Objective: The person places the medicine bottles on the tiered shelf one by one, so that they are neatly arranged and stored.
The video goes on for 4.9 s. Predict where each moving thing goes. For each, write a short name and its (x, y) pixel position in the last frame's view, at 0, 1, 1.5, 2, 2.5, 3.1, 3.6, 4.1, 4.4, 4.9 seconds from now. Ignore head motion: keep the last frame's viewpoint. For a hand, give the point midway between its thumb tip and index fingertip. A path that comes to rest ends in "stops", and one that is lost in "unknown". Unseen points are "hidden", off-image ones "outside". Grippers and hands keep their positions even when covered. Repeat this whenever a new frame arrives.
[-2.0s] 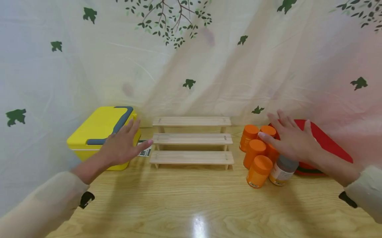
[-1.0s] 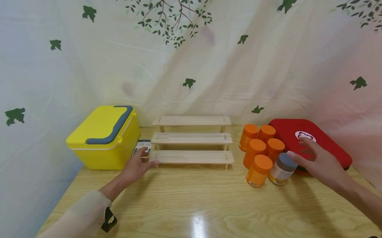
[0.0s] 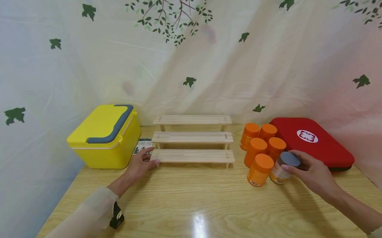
gray-capped medicine bottle: (284, 168) (296, 136) (250, 108) (211, 101) (185, 104) (172, 108) stops
right hand: (285, 159) (303, 123) (253, 93) (210, 88) (183, 92) (169, 96) (168, 97) (168, 94) (183, 90) (238, 114)

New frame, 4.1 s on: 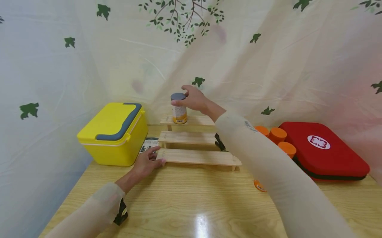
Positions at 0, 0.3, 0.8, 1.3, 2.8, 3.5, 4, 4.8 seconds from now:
orange medicine bottle: (259, 186) (259, 186) (259, 186) (259, 186) (270, 176) (271, 178) (271, 171) (243, 126)
right hand: (177, 94) (192, 89) (248, 116) (285, 140) (271, 166) (274, 166) (278, 159) (246, 113)

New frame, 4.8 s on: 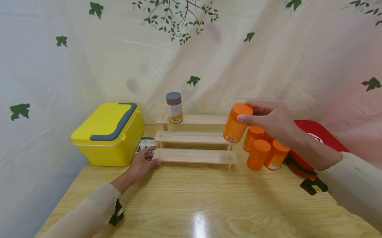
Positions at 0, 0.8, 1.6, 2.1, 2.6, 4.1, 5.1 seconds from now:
orange medicine bottle: (237, 123) (210, 108) (199, 107) stops
right hand: (240, 111) (209, 97) (197, 97) (196, 99) (206, 95) (292, 143) (281, 149)

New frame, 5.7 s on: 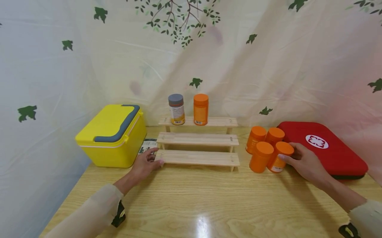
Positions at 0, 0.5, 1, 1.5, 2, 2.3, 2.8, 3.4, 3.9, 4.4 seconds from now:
orange medicine bottle: (280, 157) (280, 157) (292, 150) (287, 118) (249, 108) (233, 107) (223, 109) stops
right hand: (281, 151) (282, 150) (298, 143) (294, 111) (252, 100) (235, 100) (225, 100) (224, 100) (239, 102) (275, 125)

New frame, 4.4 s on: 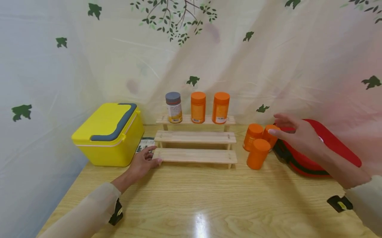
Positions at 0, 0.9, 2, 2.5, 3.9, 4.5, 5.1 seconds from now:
orange medicine bottle: (258, 154) (258, 154) (258, 154) (261, 146) (197, 130) (179, 130) (174, 127)
right hand: (272, 122) (271, 144) (260, 144) (265, 135) (195, 120) (176, 121) (170, 118)

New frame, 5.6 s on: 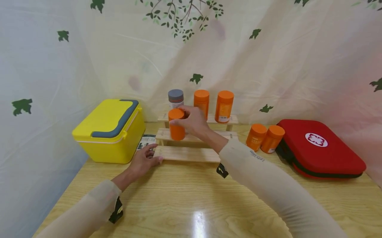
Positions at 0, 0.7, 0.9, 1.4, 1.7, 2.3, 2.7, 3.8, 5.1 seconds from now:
orange medicine bottle: (272, 139) (272, 139) (272, 139) (272, 139) (272, 139) (272, 139) (272, 139) (274, 140) (292, 143)
right hand: (173, 116) (174, 115) (175, 114) (200, 122) (233, 137) (282, 139) (286, 128) (272, 131) (289, 134)

